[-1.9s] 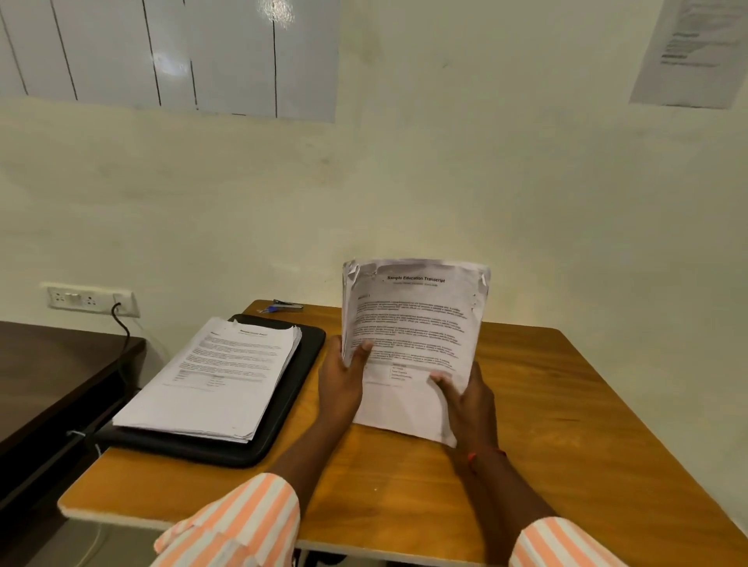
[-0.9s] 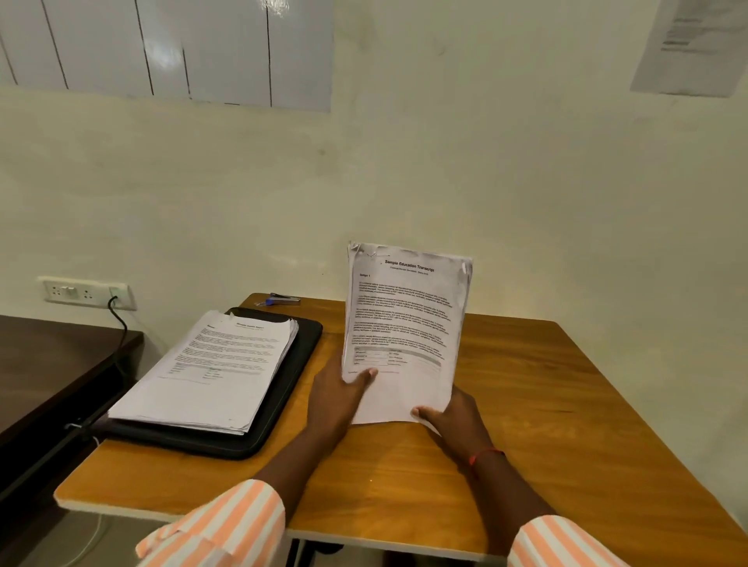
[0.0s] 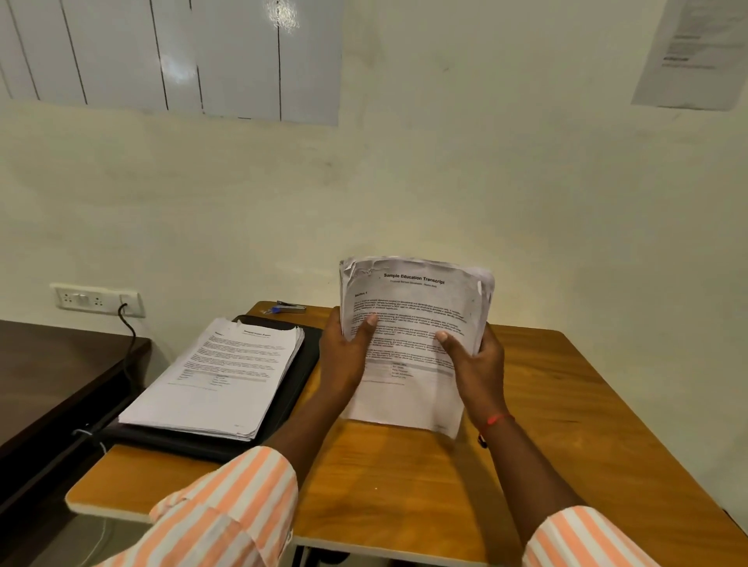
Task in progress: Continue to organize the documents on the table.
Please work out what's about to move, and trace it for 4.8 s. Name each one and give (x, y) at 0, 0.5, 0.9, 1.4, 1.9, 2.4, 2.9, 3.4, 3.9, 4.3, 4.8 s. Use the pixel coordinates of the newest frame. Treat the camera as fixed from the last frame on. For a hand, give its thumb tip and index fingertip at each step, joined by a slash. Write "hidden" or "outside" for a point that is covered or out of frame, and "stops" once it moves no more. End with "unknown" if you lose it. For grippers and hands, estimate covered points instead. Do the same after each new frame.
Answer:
stack of printed transcript sheets: (410, 345) (408, 355) (406, 358) (410, 357) (408, 357) (411, 354) (412, 349) (399, 381) (394, 395) (387, 407) (392, 411)
left hand: (374, 316)/(362, 310) (363, 289)/(362, 297) (354, 260)/(361, 274) (357, 261)/(366, 278) (357, 341)/(363, 338) (360, 367)/(361, 357) (360, 406)/(353, 370) (355, 421)/(352, 399) (359, 410)/(348, 405) (351, 388)/(343, 373) (357, 386)/(353, 376)
right hand: (440, 336)/(452, 321) (439, 360)/(447, 342) (451, 341)/(453, 328) (474, 280)/(462, 292) (475, 282)/(462, 292) (452, 390)/(449, 374) (449, 418)/(450, 384) (451, 424)/(445, 411) (450, 433)/(442, 415) (438, 424)/(432, 417) (435, 397)/(426, 388)

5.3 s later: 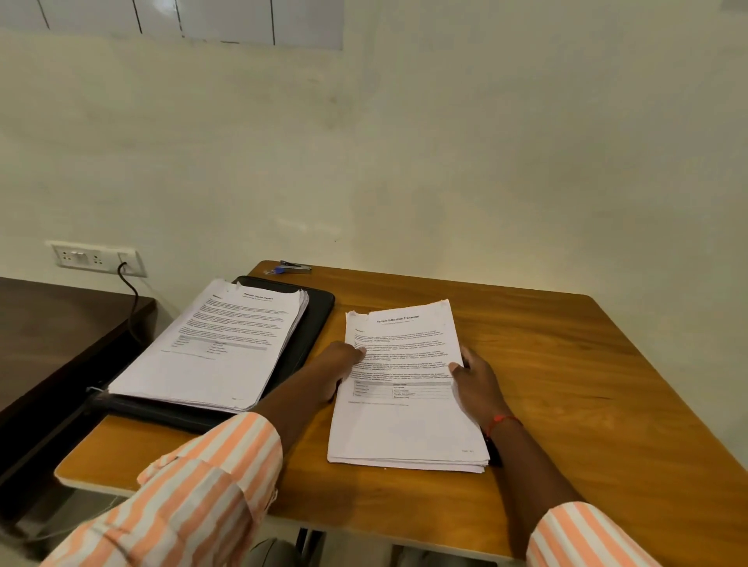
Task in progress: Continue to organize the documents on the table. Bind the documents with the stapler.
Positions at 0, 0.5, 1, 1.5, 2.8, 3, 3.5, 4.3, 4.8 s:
stack of printed transcript sheets: (404, 383) (405, 373) (376, 352) (314, 351) stops
left hand: (366, 353)/(360, 357) (367, 344)/(367, 333) (341, 318)/(338, 310) (279, 312)/(274, 308) (282, 309)/(278, 297) stops
right hand: (452, 367)/(441, 351) (448, 365)/(448, 354) (433, 318)/(430, 319) (335, 273)/(338, 276) (290, 270)/(296, 262) (287, 270)/(294, 261) (289, 283)/(287, 264) (292, 275)/(285, 255) (291, 279)/(293, 266)

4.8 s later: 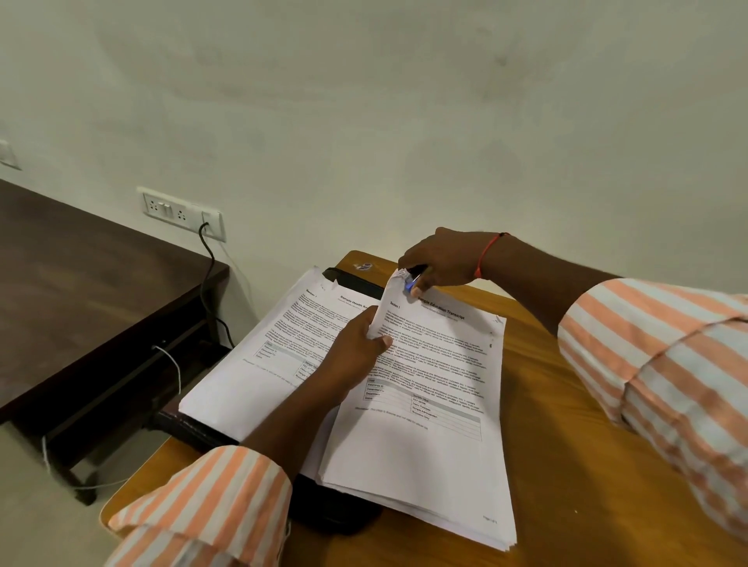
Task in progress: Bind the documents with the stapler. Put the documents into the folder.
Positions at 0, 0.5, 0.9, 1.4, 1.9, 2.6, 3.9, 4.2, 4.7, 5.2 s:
stack of printed transcript sheets: (425, 400) (425, 399) (427, 399) (426, 395) (408, 376) (396, 386) (322, 370) (327, 370) (413, 398) (585, 358)
pile of printed documents: (278, 354) (278, 354) (278, 354) (278, 354) (278, 354) (278, 354) hidden hidden (327, 450) hidden
small blue and silver stapler: (414, 277) (413, 277) (411, 279) (423, 271) (415, 267) (384, 266) stops
left hand: (393, 331)/(388, 310) (393, 331)/(390, 310) (392, 332)/(390, 311) (390, 332)/(388, 312) (369, 318)/(364, 304) (362, 325)/(350, 314) (272, 329)/(270, 317) (281, 320)/(281, 311) (371, 335)/(354, 348) (523, 314)/(507, 307)
right hand: (405, 293)/(404, 273) (409, 286)/(398, 265) (406, 293)/(402, 272) (414, 285)/(425, 274) (422, 274)/(428, 273) (406, 273)/(405, 267) (380, 381)/(389, 375) (385, 379)/(390, 373) (477, 393)/(471, 380) (642, 387)/(644, 351)

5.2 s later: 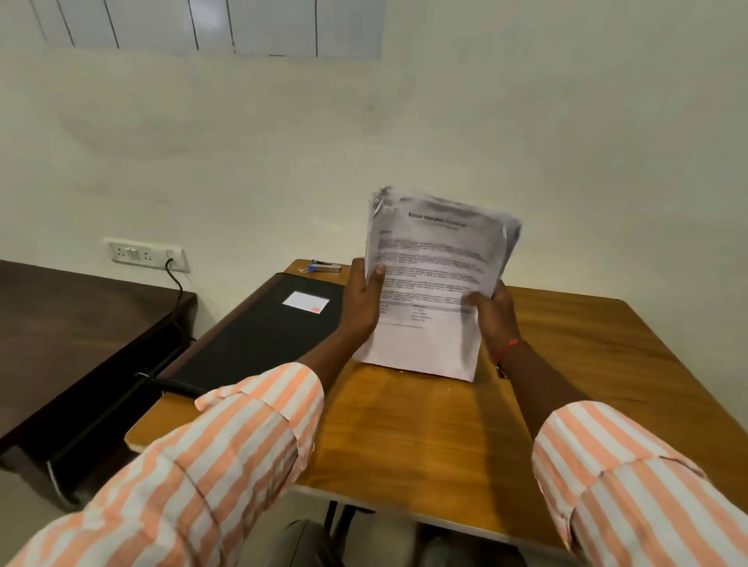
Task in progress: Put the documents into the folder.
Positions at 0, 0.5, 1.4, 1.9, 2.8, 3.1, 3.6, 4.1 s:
stack of printed transcript sheets: (430, 286) (467, 313) (585, 374) (598, 380) (596, 378) (593, 380) (622, 380) (601, 377)
black zip folder with white label: (259, 333) (259, 333) (259, 333) (259, 333) (259, 333) (259, 333) (259, 333) (291, 339)
left hand: (382, 263)/(379, 264) (436, 296)/(423, 295) (547, 374)/(520, 345) (550, 372)/(532, 368) (547, 370)/(531, 366) (543, 370)/(530, 366) (426, 338)/(416, 327) (253, 337)/(226, 331)
right hand: (467, 298)/(469, 277) (513, 323)/(522, 314) (634, 397)/(656, 374) (653, 394)/(656, 382) (651, 397)/(654, 387) (657, 386)/(661, 388) (554, 352)/(562, 346) (366, 350)/(375, 348)

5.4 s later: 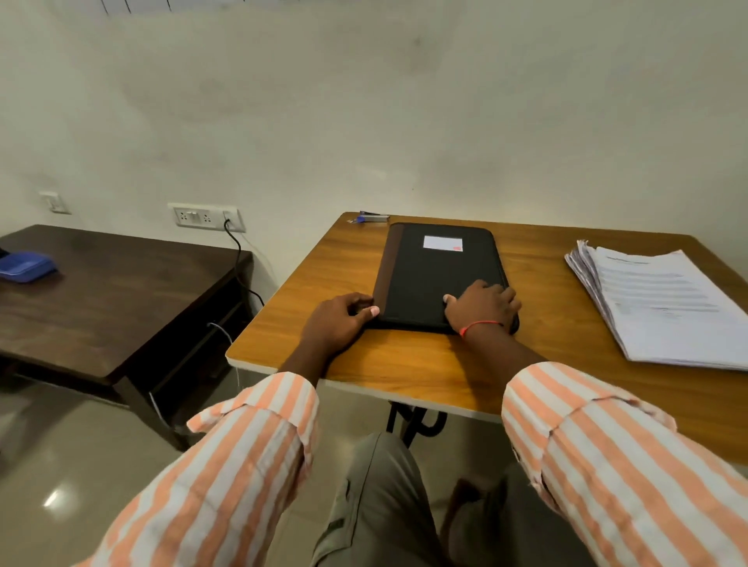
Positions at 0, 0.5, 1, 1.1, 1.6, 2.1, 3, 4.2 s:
black zip folder with white label: (442, 275) (407, 284) (402, 286) (404, 293) (391, 294) (393, 297) (391, 298) (392, 291)
left hand: (379, 308)/(372, 299) (406, 285)/(382, 277) (406, 306)/(390, 280) (383, 300)/(380, 287) (470, 303)/(455, 274) (472, 304)/(457, 276) (479, 306)/(464, 277) (486, 316)/(483, 292)
right hand: (449, 296)/(488, 290) (431, 336)/(442, 335) (485, 268)/(505, 284) (494, 273)/(509, 294) (504, 277)/(505, 280) (491, 260)/(486, 258) (503, 267)/(498, 269) (513, 289)/(505, 290)

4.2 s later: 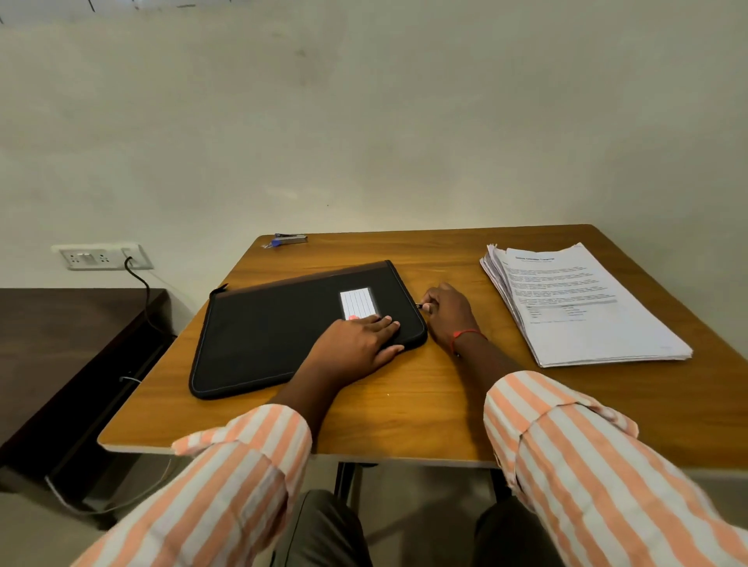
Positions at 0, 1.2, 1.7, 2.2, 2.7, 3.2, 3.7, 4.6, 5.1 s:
black zip folder with white label: (306, 325) (335, 309) (352, 304) (361, 304) (364, 294) (363, 297) (383, 288) (399, 294) (401, 293)
left hand: (400, 344)/(398, 315) (378, 337)/(362, 314) (404, 332)/(387, 322) (352, 380)/(355, 348) (399, 361)/(391, 340) (362, 346)/(359, 328) (360, 339)/(334, 307) (350, 349)/(331, 331) (339, 357)/(338, 324)
right hand: (430, 306)/(422, 308) (453, 323)/(445, 319) (444, 321)/(436, 319) (448, 317)/(445, 310) (434, 329)/(425, 332) (418, 345)/(408, 352) (459, 334)/(449, 327) (394, 353)/(391, 368) (346, 362)/(345, 370)

